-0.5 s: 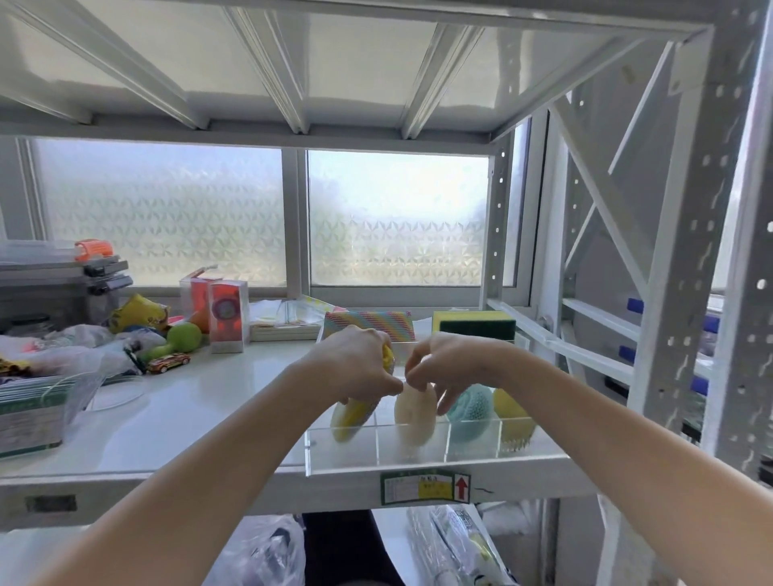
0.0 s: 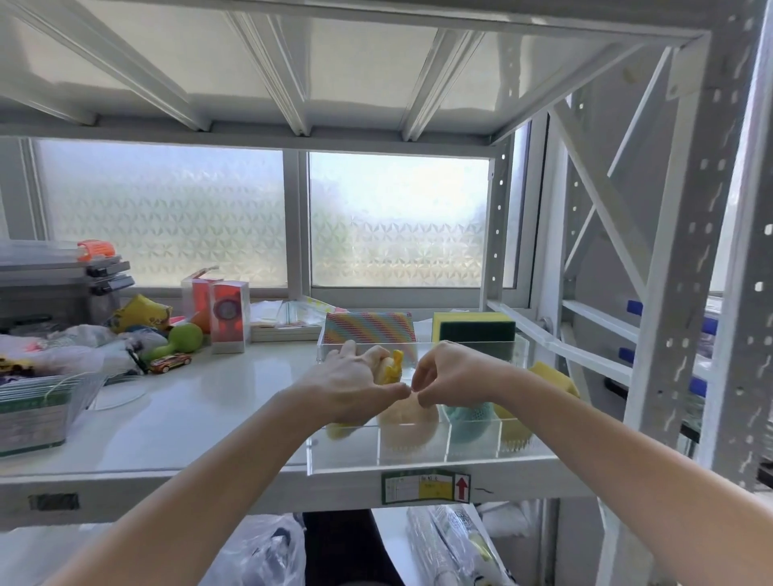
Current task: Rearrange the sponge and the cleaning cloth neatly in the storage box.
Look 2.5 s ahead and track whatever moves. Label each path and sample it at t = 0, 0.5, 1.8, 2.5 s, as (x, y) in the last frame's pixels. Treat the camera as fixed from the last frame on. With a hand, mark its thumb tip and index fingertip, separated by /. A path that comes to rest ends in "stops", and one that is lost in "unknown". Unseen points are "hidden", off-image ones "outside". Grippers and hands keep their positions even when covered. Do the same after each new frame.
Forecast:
left hand: (413, 386)/(388, 346) (405, 373)/(370, 339) (405, 390)/(384, 346) (407, 397)/(384, 350)
right hand: (415, 399)/(408, 391) (394, 415)/(399, 392) (394, 417)/(393, 394) (390, 416)/(393, 399)

